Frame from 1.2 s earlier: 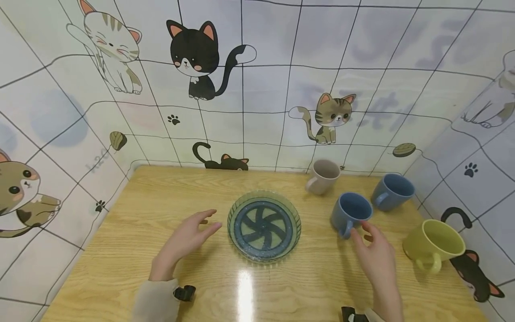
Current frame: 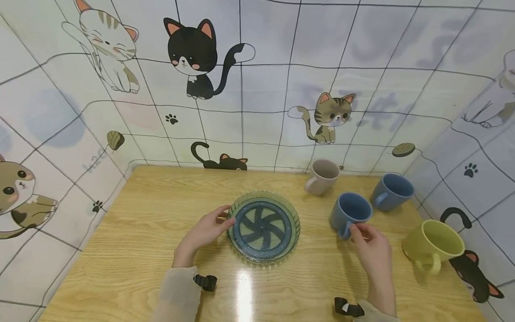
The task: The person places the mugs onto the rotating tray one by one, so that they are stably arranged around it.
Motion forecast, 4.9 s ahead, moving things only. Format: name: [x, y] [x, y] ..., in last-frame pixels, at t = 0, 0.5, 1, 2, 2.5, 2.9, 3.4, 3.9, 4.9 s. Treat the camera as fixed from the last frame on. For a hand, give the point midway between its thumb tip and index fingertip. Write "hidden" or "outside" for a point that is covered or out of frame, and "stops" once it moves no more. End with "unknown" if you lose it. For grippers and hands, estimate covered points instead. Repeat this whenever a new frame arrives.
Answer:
blue mug: [351, 214] [350, 213] [350, 212] [352, 212] [345, 203] [330, 203] [315, 202] [304, 201] [275, 192]
right hand: [355, 225] [345, 229] [345, 231] [367, 231] [362, 223] [350, 221] [337, 220] [326, 218] [297, 203]

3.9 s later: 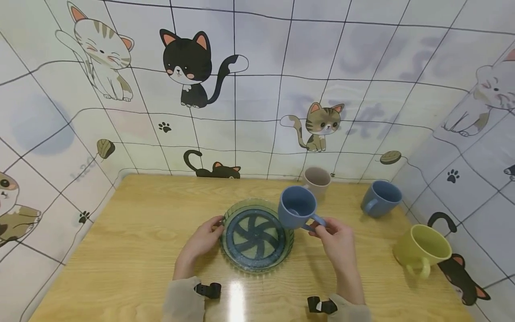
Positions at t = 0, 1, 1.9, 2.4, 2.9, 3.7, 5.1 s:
blue mug: [297, 207] [268, 199] [262, 200] [261, 203] [261, 203] [254, 203] [254, 203]
right hand: [319, 224] [291, 210] [285, 208] [283, 208] [283, 206] [287, 206] [301, 201]

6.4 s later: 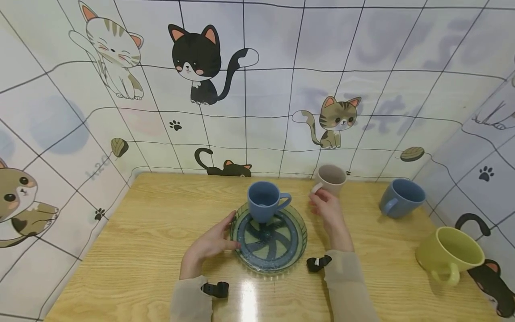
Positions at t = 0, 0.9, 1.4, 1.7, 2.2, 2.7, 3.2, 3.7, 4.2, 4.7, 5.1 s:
beige mug: [329, 182] [329, 183] [329, 184] [330, 185] [325, 183] [316, 189] [307, 198] [300, 202] [293, 208] [290, 210] [289, 210]
right hand: [314, 193] [318, 197] [328, 196] [330, 197] [327, 196] [323, 206] [320, 217] [318, 225] [314, 228] [310, 228] [309, 226]

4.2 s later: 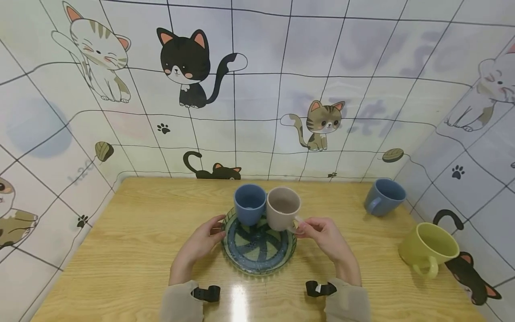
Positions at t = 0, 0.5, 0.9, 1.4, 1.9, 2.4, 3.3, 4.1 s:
right hand: [303, 228] [299, 228] [299, 226] [299, 224] [298, 219] [304, 217] [366, 216] [417, 229]

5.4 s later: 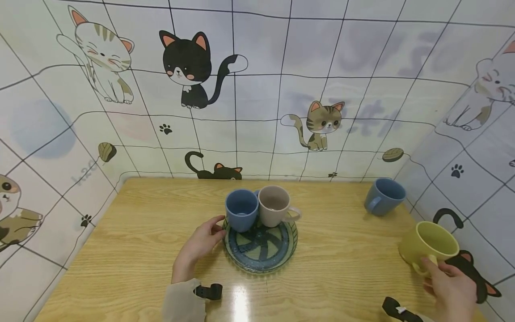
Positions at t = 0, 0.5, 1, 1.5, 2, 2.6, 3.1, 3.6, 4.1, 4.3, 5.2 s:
yellow mug: [428, 246] [428, 246] [427, 245] [416, 231] [401, 220] [390, 214] [384, 211] [376, 208] [367, 209] [363, 209] [348, 204]
right hand: [430, 259] [427, 260] [426, 256] [412, 245] [397, 235] [386, 230] [384, 228] [378, 226] [371, 227] [367, 227] [355, 223]

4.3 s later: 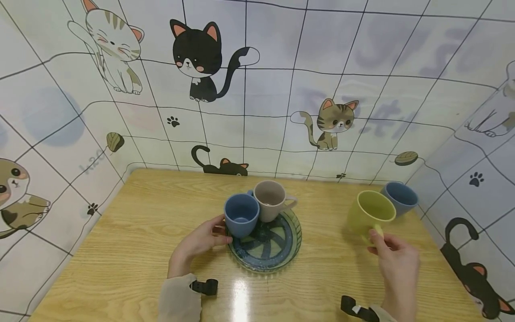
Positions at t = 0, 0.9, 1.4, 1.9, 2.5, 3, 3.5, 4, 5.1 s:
yellow mug: [372, 214] [357, 209] [347, 204] [326, 207] [308, 212] [298, 213] [293, 218] [289, 218] [289, 219]
right hand: [375, 232] [363, 228] [353, 224] [332, 229] [315, 235] [305, 237] [299, 240] stops

